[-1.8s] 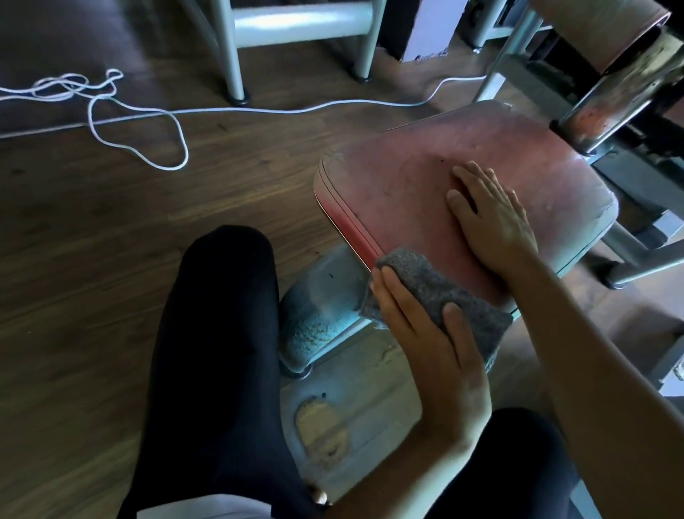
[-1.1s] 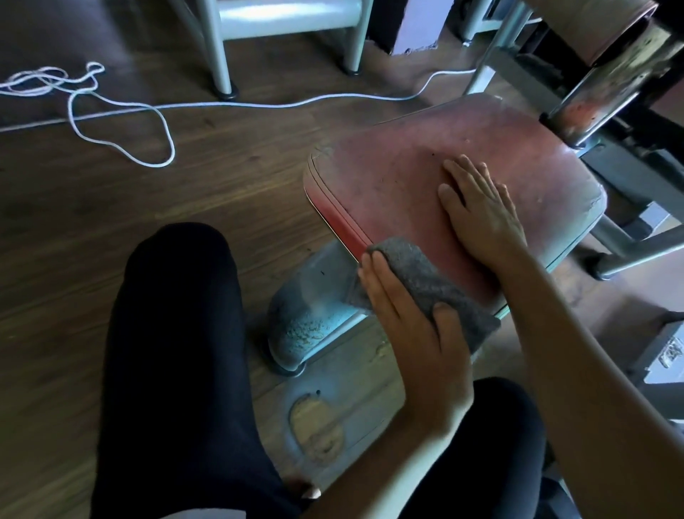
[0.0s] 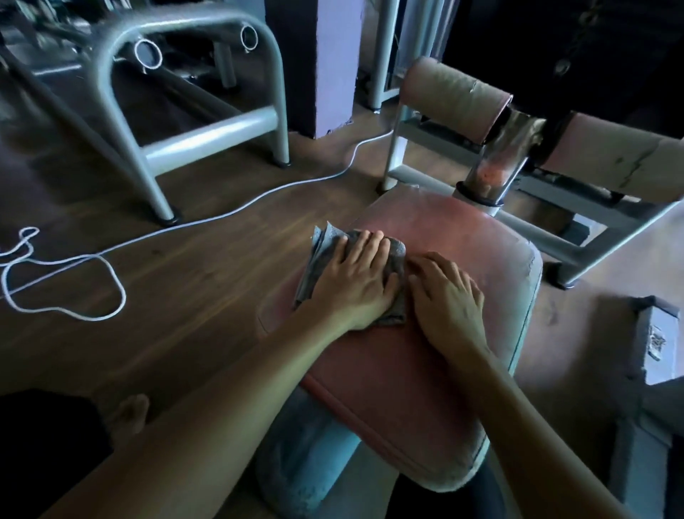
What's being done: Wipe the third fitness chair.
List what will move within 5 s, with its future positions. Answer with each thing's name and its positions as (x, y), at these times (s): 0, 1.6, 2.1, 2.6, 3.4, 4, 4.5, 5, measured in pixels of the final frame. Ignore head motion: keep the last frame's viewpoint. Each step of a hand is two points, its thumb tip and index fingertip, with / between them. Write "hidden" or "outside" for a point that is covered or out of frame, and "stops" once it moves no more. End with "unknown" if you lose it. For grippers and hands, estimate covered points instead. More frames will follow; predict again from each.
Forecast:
grey cleaning cloth: (353, 273) (338, 266) (317, 277) (294, 290) (316, 279) (273, 295) (293, 289) (343, 241)
left hand: (397, 276)/(382, 242) (335, 244)/(352, 232) unknown
right hand: (415, 273)/(408, 256) (354, 253)/(376, 243) unknown

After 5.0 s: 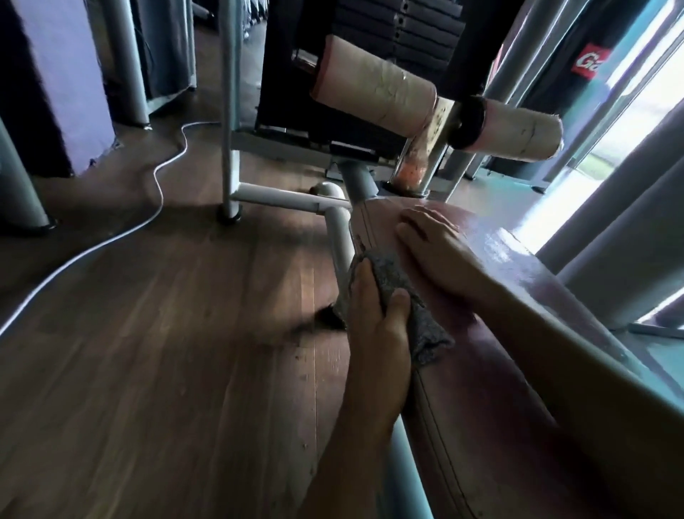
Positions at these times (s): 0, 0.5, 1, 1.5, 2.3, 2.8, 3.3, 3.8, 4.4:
grey cleaning cloth: (400, 304) (383, 261) (384, 275) (377, 241) (450, 431) (431, 366) (538, 367) (543, 362) (551, 391)
left hand: (407, 287)/(370, 245) (388, 245)/(361, 225) (395, 258)/(362, 229) (381, 224)/(364, 206) (448, 404)/(407, 341) (510, 365)/(455, 310) (517, 276)/(517, 252) (422, 277)/(417, 248) (420, 276)/(417, 248)
right hand: (398, 222)/(392, 216) (400, 224)/(401, 206) (400, 226)/(401, 206) (400, 226)/(402, 207) (493, 335)/(474, 298) (528, 332)/(512, 306) (579, 316)/(554, 293) (506, 347)/(500, 291) (532, 372)/(492, 328)

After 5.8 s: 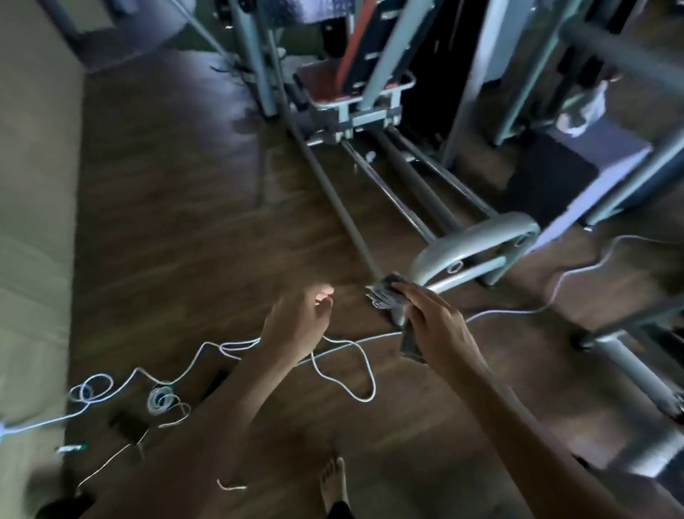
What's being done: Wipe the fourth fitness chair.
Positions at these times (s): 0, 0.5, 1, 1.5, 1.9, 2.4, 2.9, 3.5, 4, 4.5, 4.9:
grey cleaning cloth: (397, 310) (302, 155) (273, 43) (257, 9) (290, 26) (308, 51) (323, 90) (325, 89) (320, 84) (329, 85) (334, 82)
left hand: (324, 298)/(332, 288) (253, 156)/(260, 158) (238, 44)/(242, 50) (238, 4)/(244, 8) (273, 13)/(277, 16) (304, 35)/(309, 41) (325, 77)/(332, 80) (325, 75)/(333, 78) (325, 75)/(333, 76) (327, 71)/(334, 73) (331, 68)/(338, 66)
right hand: (412, 305)/(396, 283) (308, 148)/(298, 138) (277, 40)/(267, 33) (261, 2)/(257, 1) (294, 25)/(295, 20) (308, 50)/(316, 51) (322, 86)/(330, 92) (328, 84)/(332, 91) (320, 80)/(326, 86) (331, 81)/(338, 86) (331, 78)/(340, 81)

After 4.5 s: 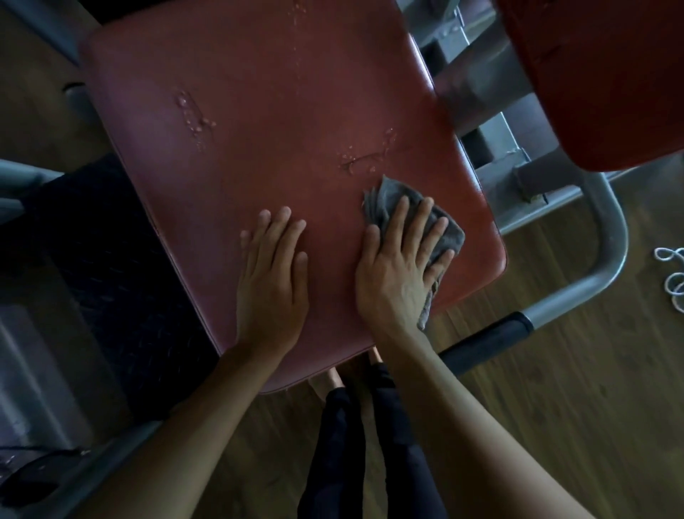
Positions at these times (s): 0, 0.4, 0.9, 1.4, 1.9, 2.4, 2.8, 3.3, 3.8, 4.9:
grey cleaning cloth: (411, 235) (370, 217) (430, 186) (444, 177) (429, 164) (418, 176) (406, 162) (391, 165) (380, 174) (354, 152)
left hand: (295, 249)/(294, 218) (251, 236)/(225, 203) (242, 215)/(216, 187) (242, 216)/(217, 187) (241, 215)/(215, 188) (242, 215)/(216, 186) (240, 217)/(215, 188) (241, 216)/(215, 187) (242, 217)/(217, 188) (237, 209)/(221, 188)
right hand: (375, 228)/(407, 196) (346, 229)/(343, 191) (425, 199)/(418, 167) (437, 199)/(420, 160) (390, 182)/(401, 141) (378, 200)/(389, 154) (372, 180)/(374, 142) (356, 186)/(356, 145) (341, 195)/(342, 154) (332, 163)/(328, 127)

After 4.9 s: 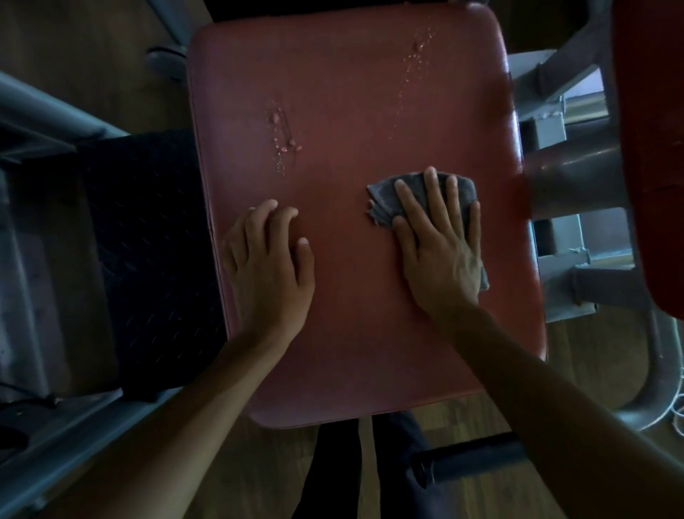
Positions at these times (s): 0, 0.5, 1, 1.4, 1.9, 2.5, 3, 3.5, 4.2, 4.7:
grey cleaning cloth: (427, 214) (423, 117) (407, 85) (409, 103) (398, 68) (343, 104) (323, 231) (280, 210) (288, 201) (306, 189)
left hand: (298, 239)/(287, 213) (275, 103)/(248, 63) (274, 104)/(248, 65) (274, 105)/(246, 64) (274, 107)/(248, 64) (378, 93)/(351, 58) (350, 225)/(330, 184) (305, 201)/(280, 163) (318, 190)/(292, 152) (337, 182)/(324, 142)
right hand: (403, 219)/(408, 181) (400, 118)/(407, 80) (388, 100)/(378, 66) (389, 119)/(383, 84) (373, 66)/(384, 30) (412, 76)/(416, 50) (397, 108)/(406, 73) (380, 120)/(401, 79) (377, 124)/(399, 82) (377, 126)/(398, 85)

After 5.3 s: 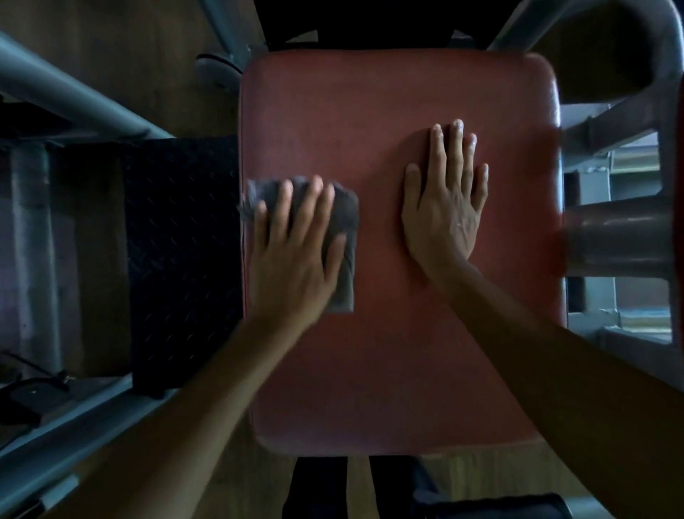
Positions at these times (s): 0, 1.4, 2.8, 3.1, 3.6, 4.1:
grey cleaning cloth: (303, 238) (353, 307) (566, 331) (564, 274) (562, 172) (541, 56)
left hand: (338, 234)/(323, 189) (302, 306)/(293, 267) (471, 239)/(473, 195) (462, 176)/(458, 127) (457, 164)/(453, 113) (456, 165)/(448, 116)
right hand: (419, 167)/(445, 129) (344, 316)/(350, 272) (558, 336)/(581, 325) (549, 275)/(577, 270) (544, 165)/(576, 166) (531, 46)/(553, 48)

